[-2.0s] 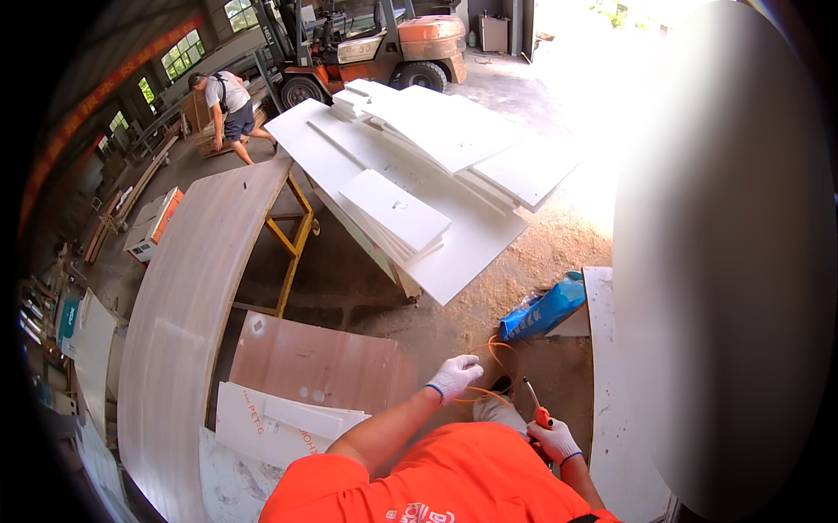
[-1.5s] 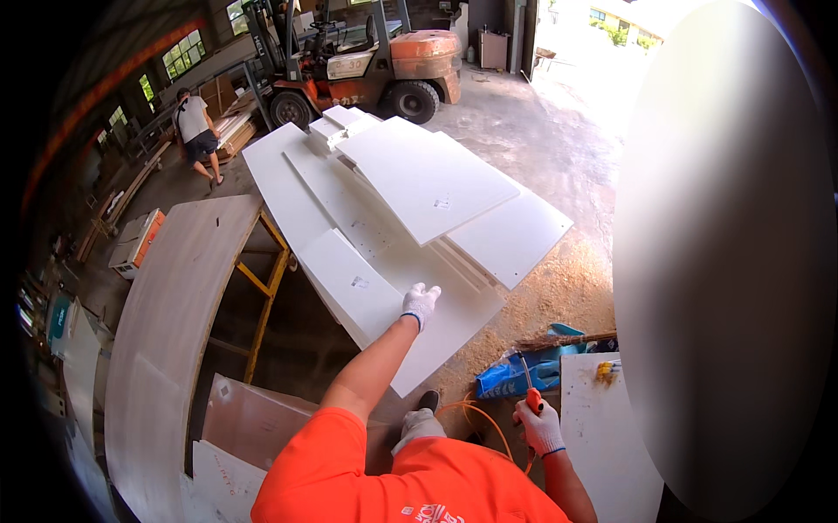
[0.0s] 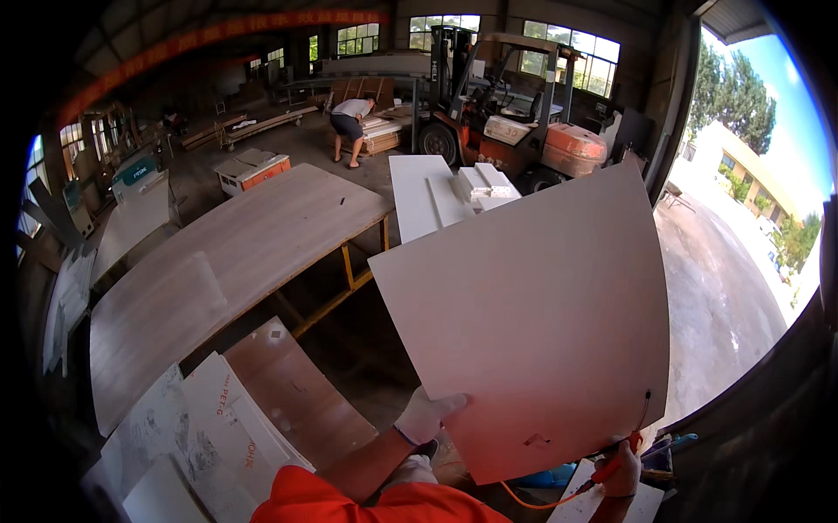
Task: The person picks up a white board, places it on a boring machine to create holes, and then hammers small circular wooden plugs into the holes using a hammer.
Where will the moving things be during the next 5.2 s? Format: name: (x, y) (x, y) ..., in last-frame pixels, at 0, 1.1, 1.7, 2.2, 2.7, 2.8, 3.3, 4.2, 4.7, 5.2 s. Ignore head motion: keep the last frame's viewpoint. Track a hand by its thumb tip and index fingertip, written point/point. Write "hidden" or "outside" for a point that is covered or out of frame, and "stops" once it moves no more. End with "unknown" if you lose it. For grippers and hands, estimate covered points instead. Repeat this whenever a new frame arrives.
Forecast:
white board with blue sticker: (537, 327) outside hidden hidden hidden hidden hidden hidden hidden hidden
left hand: (457, 392)/(466, 377) outside unknown

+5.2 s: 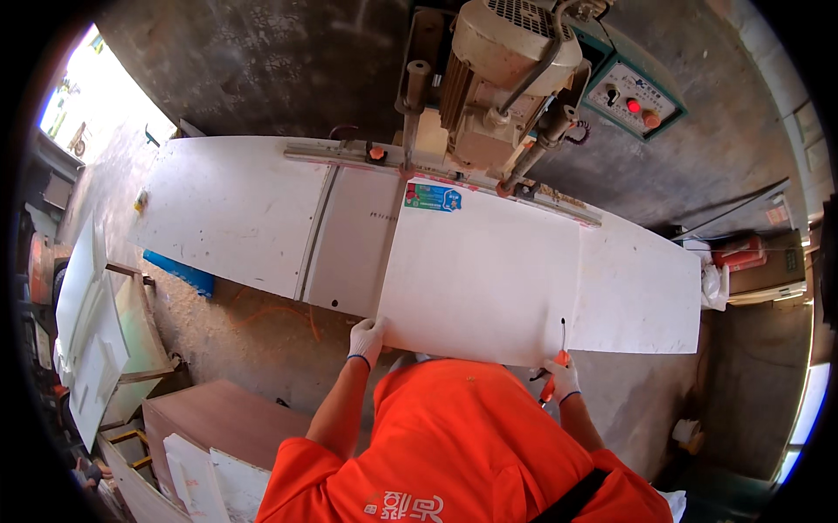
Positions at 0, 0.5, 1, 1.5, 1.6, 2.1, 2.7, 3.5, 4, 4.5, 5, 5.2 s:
white board with blue sticker: (479, 272) (481, 277) (482, 277) (478, 279) (479, 276) (460, 287) (397, 259) (387, 255) stops
orange air blow gun with hose: (562, 358) (563, 361) (569, 371) (577, 373) (575, 375) (547, 344) (492, 311) (483, 310) (490, 317) (532, 323) (557, 357) (561, 349)
left hand: (384, 316)/(388, 327) (382, 314)/(386, 323) (379, 320)/(374, 323) (423, 327)/(423, 324) (420, 324)/(422, 322) (394, 340)/(400, 339) (334, 310)/(342, 311) (324, 312)/(331, 311) (326, 313)/(331, 313) (321, 306)/(326, 308) (411, 374)/(424, 375) (420, 371)/(433, 377)
right hand: (546, 362)/(554, 353) (550, 366)/(556, 355) (560, 380)/(562, 371) (572, 383)/(572, 372) (571, 385)/(572, 372) (537, 356)/(537, 344) (483, 323)/(485, 310) (476, 326)/(484, 295) (478, 329)/(479, 316) (521, 333)/(527, 327) (551, 366)/(552, 359) (553, 360)/(554, 352)

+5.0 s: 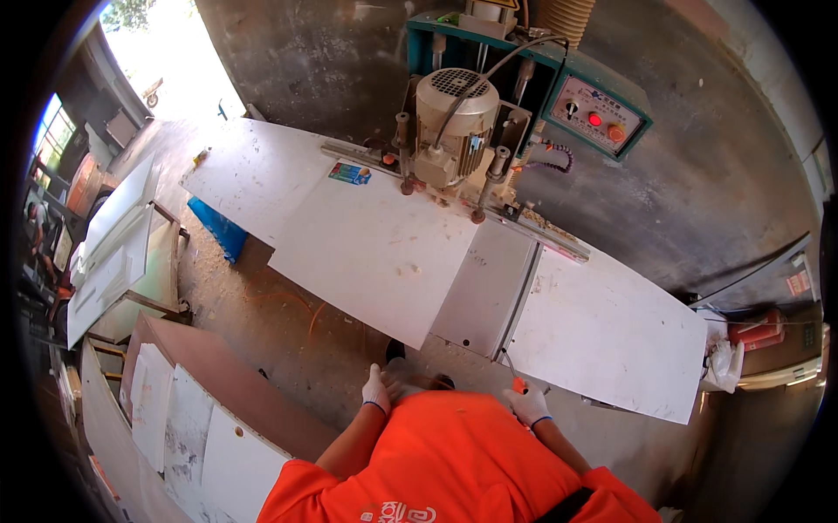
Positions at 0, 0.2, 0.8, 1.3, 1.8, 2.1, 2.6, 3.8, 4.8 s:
white board with blue sticker: (377, 251) (377, 251) (366, 261) (320, 286) (283, 309) (259, 395) (277, 499) (270, 503) (277, 509)
orange air blow gun with hose: (519, 384) (524, 377) (505, 321) (436, 279) (366, 245) (278, 294) (287, 446) (243, 402) hidden
left hand: (373, 361)/(388, 370) (381, 360)/(392, 371) (368, 341)/(378, 342) (301, 360)/(316, 364) (273, 381)/(290, 391) (311, 465)/(335, 462) outside (326, 482)/(312, 506) (337, 445)/(320, 458)
right hand: (509, 390)/(514, 387) (511, 384)/(518, 380) (494, 331)/(503, 324) (428, 286)/(435, 290) (348, 240)/(355, 250) (270, 304)/(278, 304) (293, 456)/(301, 450) (260, 408)/(255, 387) (309, 164)/(318, 169)

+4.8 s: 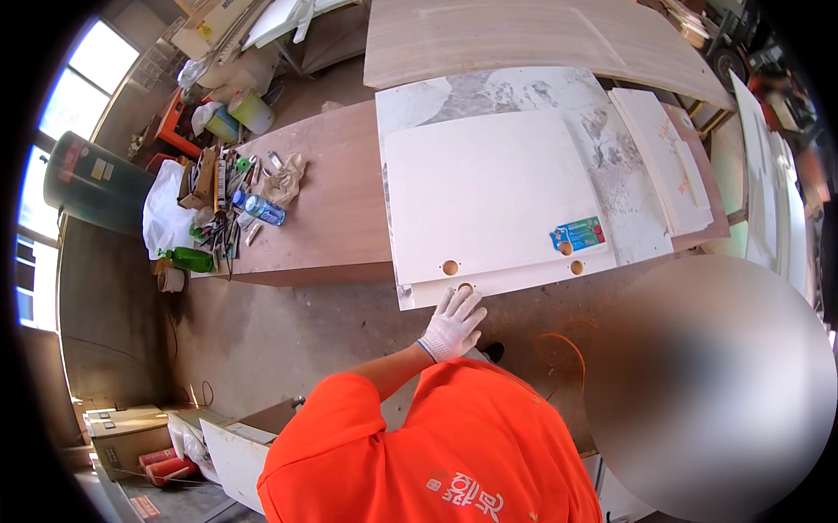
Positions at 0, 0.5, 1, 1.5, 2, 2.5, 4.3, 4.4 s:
left hand: (475, 335)/(483, 312) (566, 389)/(580, 329) (351, 375)/(346, 369) (306, 349)/(305, 343) (238, 261)/(239, 262) (238, 263)/(237, 259) (245, 258)/(250, 259) (245, 259)/(250, 260)
right hand: (636, 498)/(628, 496) (577, 319)/(539, 307) (405, 280)/(409, 271) (312, 306)/(320, 290) (287, 269)/(297, 260) (242, 252)/(245, 242) (258, 249)/(262, 247) (258, 250)/(262, 247)

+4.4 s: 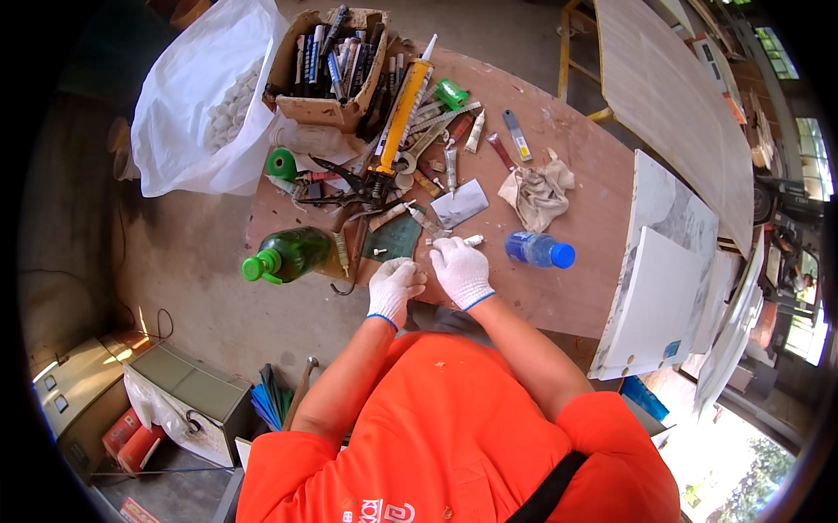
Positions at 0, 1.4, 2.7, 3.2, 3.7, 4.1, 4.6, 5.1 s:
yellow caulking gun: (394, 137) (394, 137) (417, 142) (577, 147) (617, 262) (606, 253) stops
wooden-handled hammer: (363, 229) (363, 229) (363, 229) (363, 229) (363, 229) (361, 220) (359, 211) (358, 201)
left hand: (408, 262)/(411, 262) (389, 277)/(392, 276) (414, 332)/(413, 336) (421, 329)/(423, 333) (395, 192)/(400, 196) (391, 146)/(387, 140) (411, 149)/(408, 144) (404, 161)/(400, 157)
right hand: (434, 254)/(440, 250) (412, 269)/(418, 267) (406, 173)/(430, 164) (558, 188)/(576, 175) (603, 285)/(612, 284) (598, 276)/(610, 273) (487, 301)/(490, 292) (447, 282)/(451, 271)

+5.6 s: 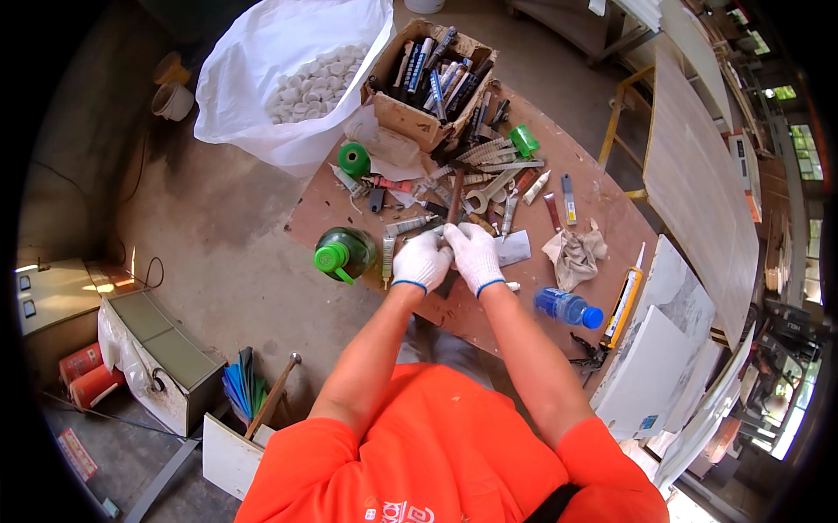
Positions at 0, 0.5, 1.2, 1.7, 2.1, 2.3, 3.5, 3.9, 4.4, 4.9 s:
wooden-handled hammer: (454, 207) (523, 261) (527, 319) (528, 319) (535, 312) (546, 342) (575, 469) (596, 456) (603, 439) (588, 451)
left hand: (444, 246)/(438, 247) (464, 202)/(459, 197) (463, 206)/(455, 204) (499, 273)/(495, 268) (494, 309)/(494, 309) (477, 298)/(495, 303) (582, 471)/(575, 474) (586, 459)/(585, 454) (588, 414)/(585, 413) (602, 390)/(601, 386)
right hand: (451, 231)/(454, 233) (506, 284)/(506, 289) (505, 338)/(502, 342) (507, 333)/(507, 333) (515, 328)/(513, 332) (526, 355)/(521, 358) (576, 481)/(570, 477) (595, 468)/(589, 470) (603, 459)/(598, 455) (586, 472)/(579, 469)

